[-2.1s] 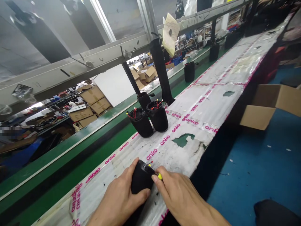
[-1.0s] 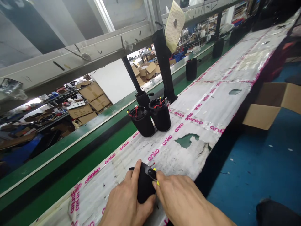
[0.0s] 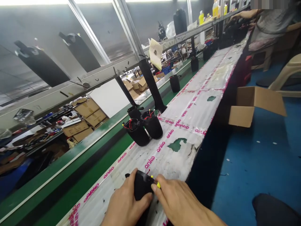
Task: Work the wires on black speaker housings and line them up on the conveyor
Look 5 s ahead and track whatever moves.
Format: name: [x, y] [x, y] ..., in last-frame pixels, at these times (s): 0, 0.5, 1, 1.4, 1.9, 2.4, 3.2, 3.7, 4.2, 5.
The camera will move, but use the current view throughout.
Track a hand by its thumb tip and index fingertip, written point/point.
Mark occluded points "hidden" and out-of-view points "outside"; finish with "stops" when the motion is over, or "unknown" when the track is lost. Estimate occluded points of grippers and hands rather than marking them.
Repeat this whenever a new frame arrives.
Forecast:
black speaker housing with wires: [142, 190] [145, 190] [145, 193] [143, 190] [142, 191] [143, 191] [142, 190] [142, 196] [124, 202] [127, 200]
yellow and black utility knife: [157, 184] [159, 189] [160, 191] [157, 188] [155, 188] [157, 188] [157, 185] [160, 185] [140, 178] [141, 188]
left hand: [147, 191]/[137, 168] [149, 192]/[138, 169] [150, 196]/[139, 169] [148, 194]/[140, 169] [147, 192]/[139, 167] [147, 193]/[140, 167] [147, 193]/[139, 167] [147, 195]/[136, 168] [126, 190]/[118, 167] [130, 186]/[114, 169]
right hand: [156, 182]/[156, 186] [158, 191]/[158, 192] [162, 193]/[161, 190] [160, 190]/[159, 190] [157, 187]/[157, 186] [157, 188]/[157, 186] [156, 185]/[156, 188] [157, 183]/[157, 188] [136, 182]/[138, 185] [142, 190]/[139, 192]

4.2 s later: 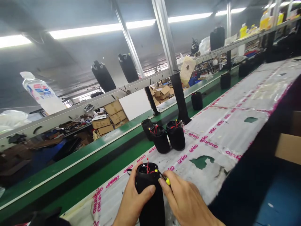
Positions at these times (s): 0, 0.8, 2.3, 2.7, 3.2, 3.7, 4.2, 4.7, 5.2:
black speaker housing with wires: [150, 195] [152, 195] [148, 198] [151, 198] [151, 210] [156, 203] [155, 204] [152, 204] [152, 206]
yellow and black utility knife: [166, 180] [165, 190] [163, 190] [162, 187] [171, 200] [173, 197] [169, 199] stops
left hand: [154, 185]/[145, 164] [157, 184]/[141, 164] [147, 178]/[136, 164] [152, 182]/[140, 164] [159, 190]/[157, 179] [163, 202]/[152, 173] [161, 199]/[152, 174] [160, 203]/[153, 173] [158, 204]/[153, 173]
right hand: [163, 181]/[163, 185] [166, 191]/[163, 193] [162, 190]/[162, 193] [163, 188]/[162, 192] [172, 200]/[171, 201] [173, 197]/[172, 199] [171, 198]/[170, 200] stops

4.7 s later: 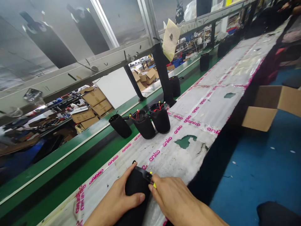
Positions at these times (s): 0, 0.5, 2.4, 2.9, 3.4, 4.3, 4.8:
black speaker housing with wires: [135, 193] [136, 195] [128, 135] stops
black speaker housing with wires: [120, 126] [120, 126] [120, 126] [71, 175] [122, 208] [126, 197] [125, 202]
left hand: [142, 194]/[135, 163] [140, 194]/[135, 163] [99, 134]/[92, 132] [94, 152]/[91, 150] [129, 217]/[130, 179] [132, 211]/[131, 176] [131, 211]/[128, 177]

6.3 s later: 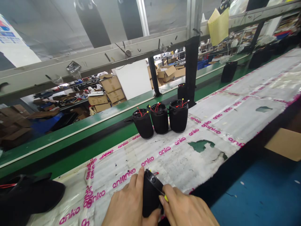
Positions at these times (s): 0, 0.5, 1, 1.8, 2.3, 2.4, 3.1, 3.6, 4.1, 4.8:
black speaker housing with wires: [150, 196] [152, 196] [152, 193] [151, 191] [152, 192] [152, 192] [149, 191] [146, 186] [145, 186] [148, 189]
yellow and black utility knife: [164, 195] [164, 197] [160, 191] [165, 188] [165, 192] [165, 193] [155, 183] [151, 175] [159, 184] [155, 182]
left hand: [152, 209]/[141, 169] [152, 206]/[141, 169] [150, 204]/[142, 169] [150, 202]/[141, 167] [149, 202]/[141, 168] [149, 203]/[141, 168] [146, 197]/[140, 168] [146, 198]/[138, 165] [145, 198]/[139, 164] [146, 200]/[141, 165]
right hand: [166, 196]/[166, 201] [170, 197]/[167, 202] [174, 199]/[166, 194] [168, 189]/[168, 193] [170, 193]/[168, 197] [170, 194]/[168, 196] [167, 200]/[163, 194] [163, 195]/[158, 192] [161, 187]/[162, 189] [161, 187]/[161, 190]

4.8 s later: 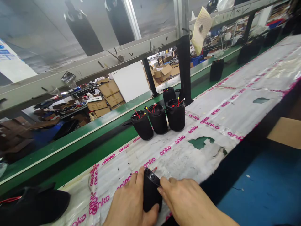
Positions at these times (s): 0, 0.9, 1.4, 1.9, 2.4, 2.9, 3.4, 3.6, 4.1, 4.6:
black speaker housing with wires: [151, 191] [152, 192] [151, 192] [152, 193] [153, 194] [149, 193] [146, 193] [145, 195] [148, 184] [148, 183]
yellow and black utility knife: [158, 183] [158, 187] [165, 187] [163, 189] [160, 187] [160, 193] [174, 192] [175, 193] [168, 187] [161, 185]
left hand: [149, 203]/[142, 168] [150, 200]/[142, 169] [148, 201]/[141, 168] [149, 200]/[142, 169] [150, 200]/[144, 170] [147, 196]/[141, 168] [145, 191]/[139, 166] [150, 196]/[142, 170] [151, 192]/[141, 163] [150, 190]/[142, 163]
right hand: [163, 188]/[164, 190] [167, 194]/[164, 194] [164, 184]/[166, 192] [163, 189]/[163, 196] [164, 192]/[164, 196] [160, 186]/[161, 192] [171, 192]/[170, 196] [176, 198]/[170, 193] [169, 189]/[166, 189] [161, 187]/[160, 190]

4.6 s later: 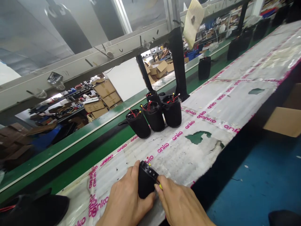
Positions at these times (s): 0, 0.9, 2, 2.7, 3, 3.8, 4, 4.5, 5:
yellow and black utility knife: [159, 184] [166, 185] [161, 187] [175, 197] [171, 194] [160, 185] [158, 183] [168, 182] [162, 186]
left hand: [148, 189]/[140, 162] [151, 191]/[144, 169] [153, 189]/[142, 164] [146, 187]/[138, 164] [146, 187]/[139, 161] stops
right hand: [159, 186]/[158, 189] [167, 188]/[165, 189] [163, 188]/[163, 193] [172, 199]/[168, 191] unknown

